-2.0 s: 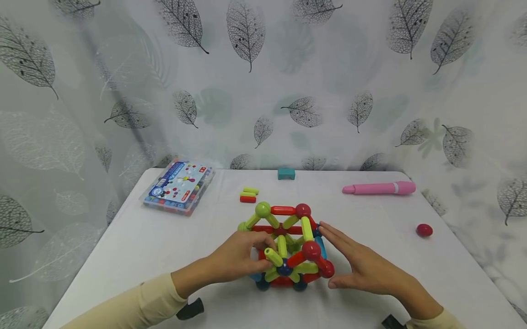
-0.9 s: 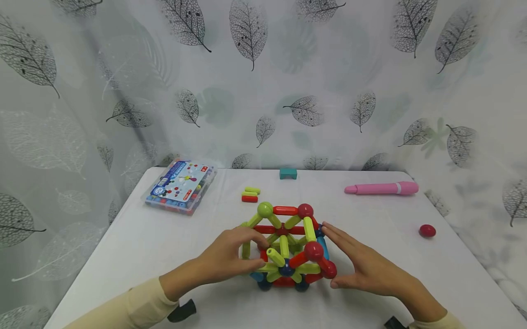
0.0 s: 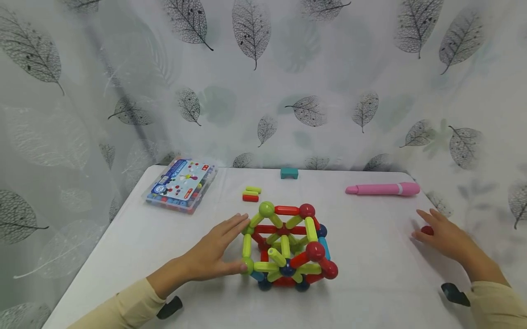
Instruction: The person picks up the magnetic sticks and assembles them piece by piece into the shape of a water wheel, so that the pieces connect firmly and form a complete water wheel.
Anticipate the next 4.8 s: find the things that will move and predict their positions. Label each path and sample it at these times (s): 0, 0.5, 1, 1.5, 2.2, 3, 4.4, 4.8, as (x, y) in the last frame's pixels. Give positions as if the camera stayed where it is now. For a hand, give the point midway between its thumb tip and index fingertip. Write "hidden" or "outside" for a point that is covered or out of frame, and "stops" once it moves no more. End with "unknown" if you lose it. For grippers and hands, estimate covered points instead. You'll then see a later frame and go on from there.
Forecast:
red magnetic ball: (427, 231) (428, 232) (428, 233) (424, 233) (383, 210) (328, 197) (263, 240) (264, 243)
right hand: (418, 222) (427, 234) (429, 235) (425, 234) (381, 210) (331, 195) (261, 241) (261, 245)

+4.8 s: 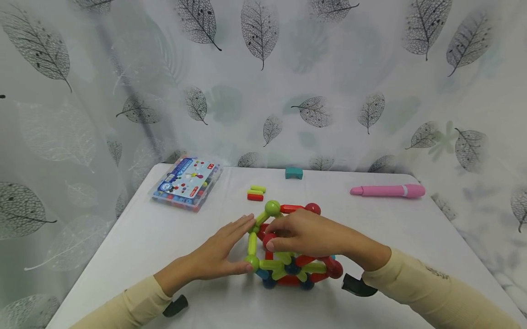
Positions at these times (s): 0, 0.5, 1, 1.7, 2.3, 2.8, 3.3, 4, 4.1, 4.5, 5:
red magnetic stick: (255, 197) (255, 197) (255, 197) (255, 197) (260, 200) (259, 200) (255, 199) (250, 227) (252, 235) (258, 247) (259, 249)
right hand: (268, 244) (270, 241) (314, 213) (332, 237) (326, 243) stops

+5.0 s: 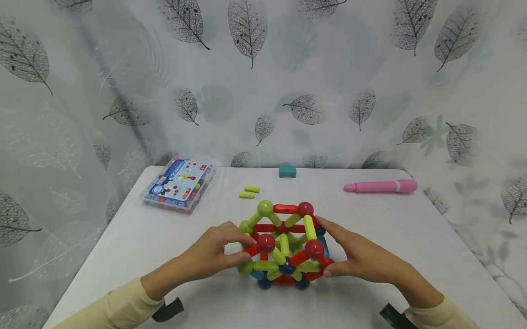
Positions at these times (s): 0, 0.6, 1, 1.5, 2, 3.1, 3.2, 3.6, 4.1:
lime green magnetic stick: (247, 195) (247, 195) (247, 195) (247, 196) (247, 197) (235, 199) (237, 204) (252, 216) (259, 221)
left hand: (255, 251) (256, 243) (248, 198) (245, 195) (246, 200) (239, 197) (241, 202) (254, 216) (261, 221)

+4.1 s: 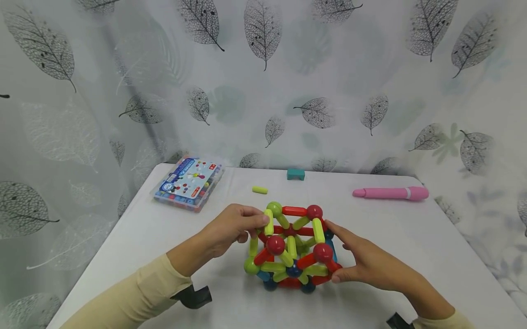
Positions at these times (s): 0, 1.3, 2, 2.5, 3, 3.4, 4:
lime green magnetic stick: (260, 190) (260, 190) (260, 190) (264, 191) (265, 192) (264, 192) (288, 174)
left hand: (271, 222) (267, 217) (265, 190) (268, 191) (263, 195) (262, 193) (289, 177)

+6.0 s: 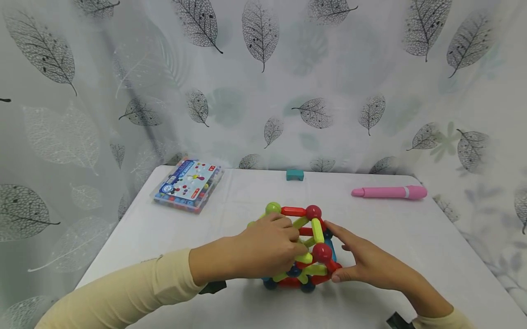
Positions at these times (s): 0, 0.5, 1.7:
left hand: (301, 258) (301, 255) (263, 245)

